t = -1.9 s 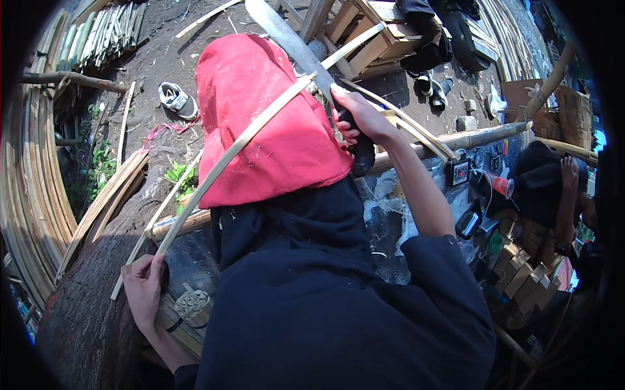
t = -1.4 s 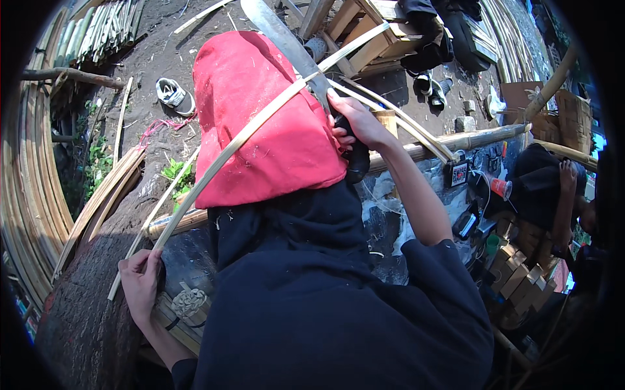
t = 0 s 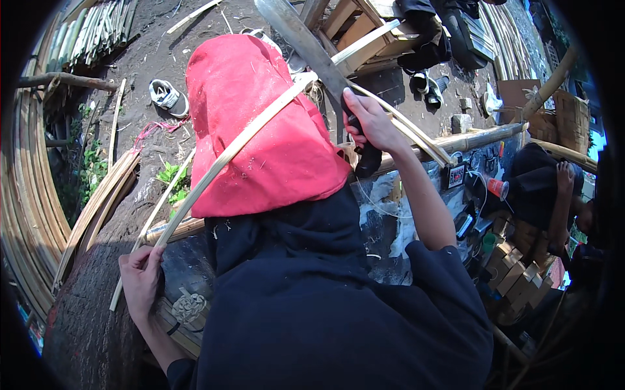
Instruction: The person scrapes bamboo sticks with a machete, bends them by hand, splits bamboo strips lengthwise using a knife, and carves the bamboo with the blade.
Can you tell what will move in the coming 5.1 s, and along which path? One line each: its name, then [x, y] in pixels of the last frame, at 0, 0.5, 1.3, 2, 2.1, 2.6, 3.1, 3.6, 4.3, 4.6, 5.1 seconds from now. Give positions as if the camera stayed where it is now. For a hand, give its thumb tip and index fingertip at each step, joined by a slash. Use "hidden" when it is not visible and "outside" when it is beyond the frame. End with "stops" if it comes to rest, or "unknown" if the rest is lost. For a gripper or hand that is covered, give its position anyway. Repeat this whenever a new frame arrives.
machete with black handle: [323, 66] [310, 73] [306, 71] [323, 57] [325, 55] [262, 105] [290, 87] [289, 82] [285, 72] [292, 60] [297, 57]
thin pale bamboo strip: [256, 125] [263, 119] [261, 121] [258, 119] [260, 117] [285, 86] [268, 107] [250, 124] [257, 112] stops
left hand: [160, 248]/[160, 255] [163, 238]/[164, 244] [166, 235]/[166, 243] [168, 228]/[171, 237] [169, 225]/[171, 234] [200, 199]/[199, 218] [202, 227]/[207, 233] [184, 252]/[187, 253] [198, 262]/[199, 266] [200, 266]/[200, 277] [202, 267]/[203, 283]
right hand: [347, 91]/[348, 122] [337, 97]/[343, 128] [342, 92]/[347, 121] [339, 91]/[341, 121] [340, 90]/[342, 121] [310, 121]/[324, 146] [328, 113]/[341, 137] [325, 109]/[332, 120] [318, 97]/[323, 110] [331, 82]/[339, 96] [337, 81]/[344, 96]

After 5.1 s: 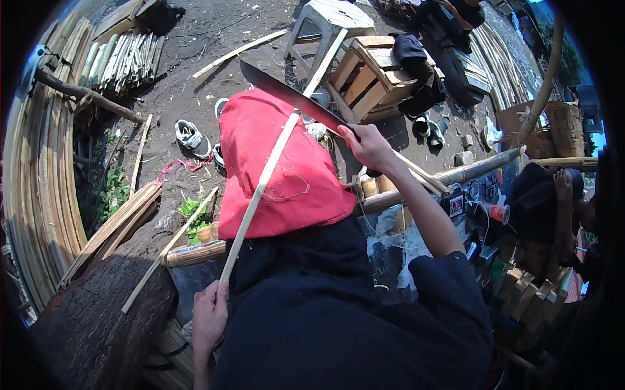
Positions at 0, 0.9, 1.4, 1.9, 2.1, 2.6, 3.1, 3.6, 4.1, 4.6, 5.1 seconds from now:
machete with black handle: [311, 108] [354, 81] [331, 85] [286, 142] [345, 84] [360, 84] [331, 89] [327, 94] [289, 140] [323, 101] [341, 91]
thin pale bamboo strip: [276, 151] [283, 152] [284, 150] [288, 147] [284, 148] [282, 151] [282, 152] [283, 146] [291, 140] [289, 143] [284, 150]
left hand: [223, 281]/[221, 298] [203, 279]/[199, 301] [201, 271]/[195, 294] [200, 261]/[192, 284] [200, 262]/[194, 284] [197, 258]/[190, 275] [192, 256]/[186, 273] [200, 249]/[194, 266] [209, 243]/[203, 260] [205, 246]/[199, 265] [196, 247]/[193, 264]
right hand: [343, 128]/[349, 141] [369, 100]/[367, 126] [350, 105]/[354, 130] [325, 146]/[337, 165] [357, 107]/[361, 132] [369, 106]/[369, 133] [359, 111]/[362, 137] [351, 116]/[356, 142] [326, 150]/[338, 171] [350, 124]/[356, 149] [359, 110]/[361, 138]

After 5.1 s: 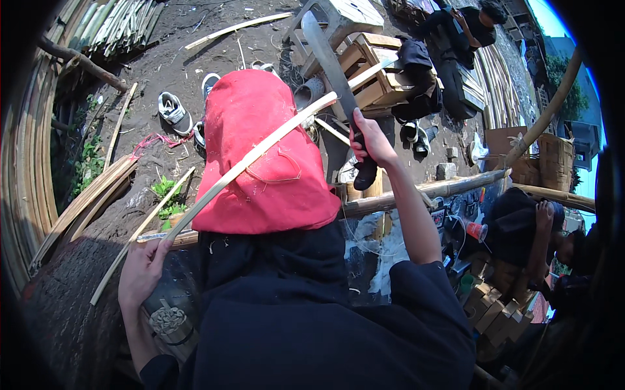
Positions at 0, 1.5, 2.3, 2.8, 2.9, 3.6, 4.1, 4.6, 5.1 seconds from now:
machete with black handle: [341, 86] [406, 73] [440, 113] [413, 123] [433, 117] [264, 160] [250, 163] [266, 160] [252, 168]
thin pale bamboo strip: [270, 140] [291, 145] [184, 103] hidden hidden [282, 141] [251, 171] [273, 165] [260, 184]
left hand: [167, 240]/[163, 257] [161, 245]/[151, 268] [253, 147]/[239, 114] unknown
right hand: [357, 109]/[354, 138] [368, 96]/[355, 99] [365, 90]/[361, 90] [395, 166]/[349, 122] [423, 192]/[356, 139] [305, 185]/[324, 182] [299, 188]/[324, 174] [302, 180]/[329, 178] [287, 184]/[326, 169]

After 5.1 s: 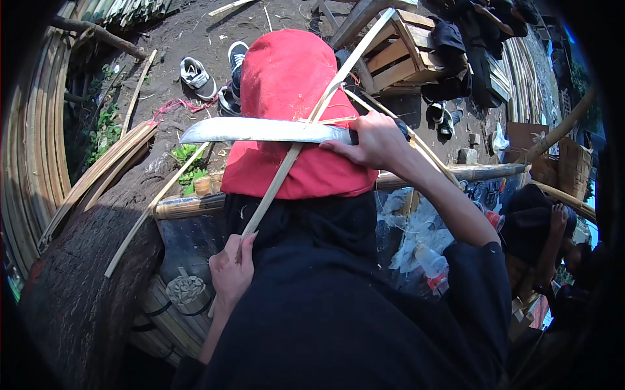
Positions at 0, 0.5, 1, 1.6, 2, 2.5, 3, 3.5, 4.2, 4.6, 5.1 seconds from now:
machete with black handle: [288, 132] [299, 121] [359, 53] [293, 129] [301, 107] [428, 36] [293, 137] [325, 50] [294, 139] [291, 127] [375, 29]
thin pale bamboo strip: [296, 149] [290, 174] [291, 158] [298, 138] [280, 163] [281, 153] [308, 116] [284, 159] [306, 124] [289, 140] [270, 166]
left hand: [250, 234]/[247, 243] [240, 282]/[237, 292] [240, 246]/[238, 254] [270, 184]/[262, 196] [230, 269]/[228, 280] [228, 265]/[227, 278] [286, 148]/[275, 178] [226, 272]/[224, 296] [289, 149]/[281, 178] [232, 231]/[227, 257] [198, 299]/[197, 318]
right hand: [326, 150]/[364, 139] [337, 140]/[371, 130] [386, 96]/[403, 123] [326, 149]/[366, 153] [341, 127]/[366, 117] [429, 54]/[424, 84] [330, 157]/[364, 156] [361, 72]/[388, 89] [332, 158]/[371, 159] [336, 144]/[369, 135] [392, 60]/[409, 90]

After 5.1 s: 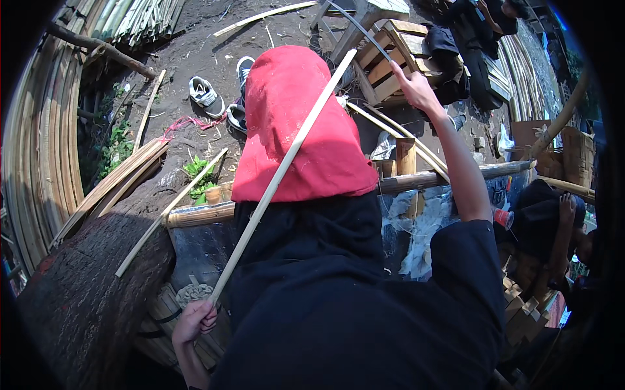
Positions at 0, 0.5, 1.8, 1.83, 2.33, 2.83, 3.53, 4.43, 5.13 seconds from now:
machete with black handle: [373, 41] [428, 63] [377, 161] [377, 161] [375, 122] [375, 118] [381, 141] [378, 141] [381, 146]
thin pale bamboo strip: [280, 173] [280, 133] [221, 34] [212, 46] [180, 140] [168, 199] [167, 212] [172, 209] [169, 215]
left hand: [209, 298]/[207, 317] [229, 184]/[222, 179] [230, 115]/[235, 106] [227, 113]/[233, 105] [188, 179]/[188, 179] [158, 210]/[157, 206] [157, 230]/[148, 226] [154, 223]/[150, 221] [209, 194]/[198, 189]
right hand: [391, 69]/[409, 97] [411, 91]/[398, 101] [373, 200]/[380, 200] [375, 201]/[381, 200] [378, 199]/[384, 199] [378, 206]/[384, 207] stops

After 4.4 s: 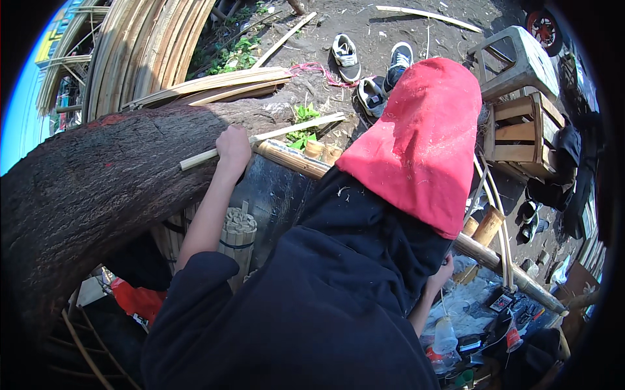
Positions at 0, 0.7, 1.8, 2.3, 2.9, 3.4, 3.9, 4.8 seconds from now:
machete with black handle: [476, 195] [475, 201] [526, 307] [533, 287] [598, 215] hidden hidden [465, 135]
wide bamboo slat: [502, 216] [502, 216] [502, 216] [505, 223] [537, 211] [591, 197] [552, 127] outside
left hand: [240, 139]/[238, 135] [311, 145]/[303, 134] [379, 149]/[371, 135] [377, 148]/[370, 134] [370, 135]/[359, 116] [535, 129]/[531, 154] [540, 73]/[542, 77] outside
right hand: [435, 253]/[439, 256] [436, 253]/[439, 257] [507, 294]/[496, 295] [516, 278]/[507, 285] [579, 238]/[573, 251] unknown

